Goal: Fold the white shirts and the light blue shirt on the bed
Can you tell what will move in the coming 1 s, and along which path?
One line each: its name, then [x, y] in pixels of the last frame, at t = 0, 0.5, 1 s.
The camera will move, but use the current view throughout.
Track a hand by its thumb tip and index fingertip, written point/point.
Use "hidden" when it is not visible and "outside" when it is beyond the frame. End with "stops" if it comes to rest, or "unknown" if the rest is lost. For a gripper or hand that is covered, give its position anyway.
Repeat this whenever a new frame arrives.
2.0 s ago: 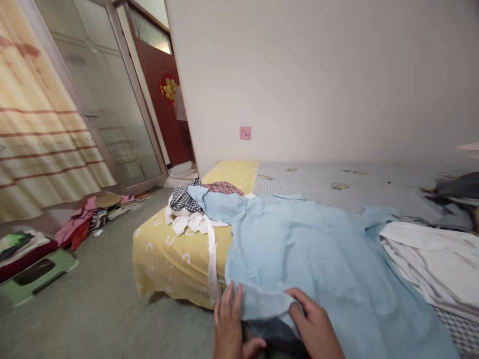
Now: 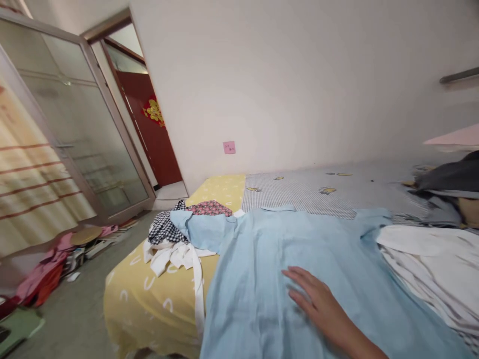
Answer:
light blue shirt: [299, 279] [299, 279] [281, 237]
right hand: [289, 291]/[280, 275] [268, 296]/[261, 277] [268, 295]/[261, 273]

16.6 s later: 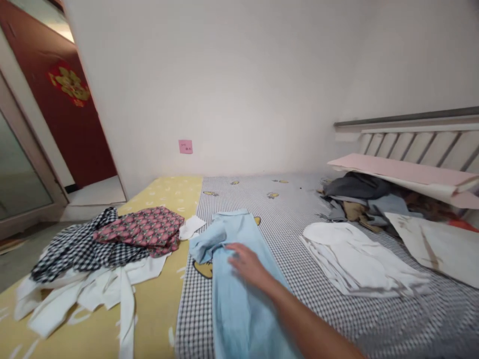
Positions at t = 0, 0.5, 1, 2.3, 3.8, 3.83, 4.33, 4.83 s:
right hand: [230, 262]/[225, 250] [320, 356]/[321, 357] outside outside outside outside outside outside

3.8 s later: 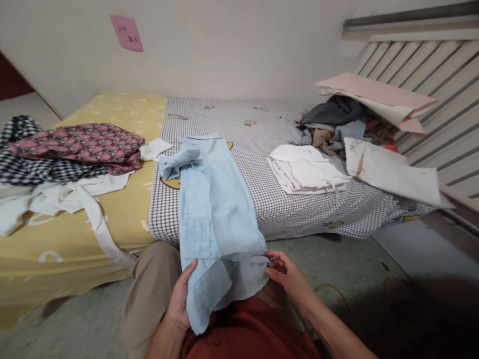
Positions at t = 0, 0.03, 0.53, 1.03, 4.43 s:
left hand: [202, 263]/[215, 263] [202, 263]/[215, 263] [202, 263]/[214, 264] [202, 263]/[216, 264] [197, 260]/[205, 263]
right hand: [266, 269]/[265, 258] [265, 269]/[264, 257] [272, 272]/[274, 276] [283, 278]/[283, 275] [216, 180]/[215, 169]

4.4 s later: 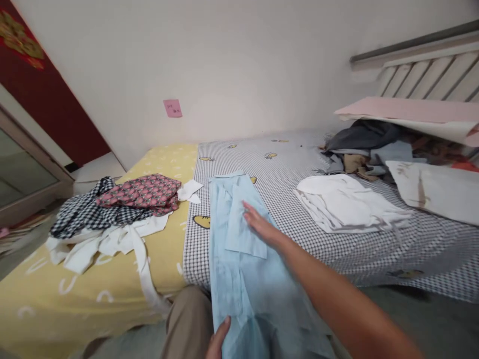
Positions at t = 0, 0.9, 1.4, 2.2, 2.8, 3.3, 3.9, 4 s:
light blue shirt: [247, 264] [251, 247] [238, 216] [235, 213] [245, 240] [246, 239] [245, 232] [246, 229]
left hand: [231, 314]/[239, 317] [229, 263]/[239, 271] [201, 209]/[206, 213] [203, 239]/[204, 247] [216, 259]/[212, 266] [218, 231]/[217, 230] [224, 221]/[222, 223] [223, 220]/[221, 223]
right hand: [246, 219]/[244, 206] [280, 255]/[274, 259] [253, 207]/[252, 207] [268, 239]/[251, 225] [282, 274]/[264, 259] [241, 233]/[241, 221] [239, 232]/[235, 218] [249, 225]/[246, 212]

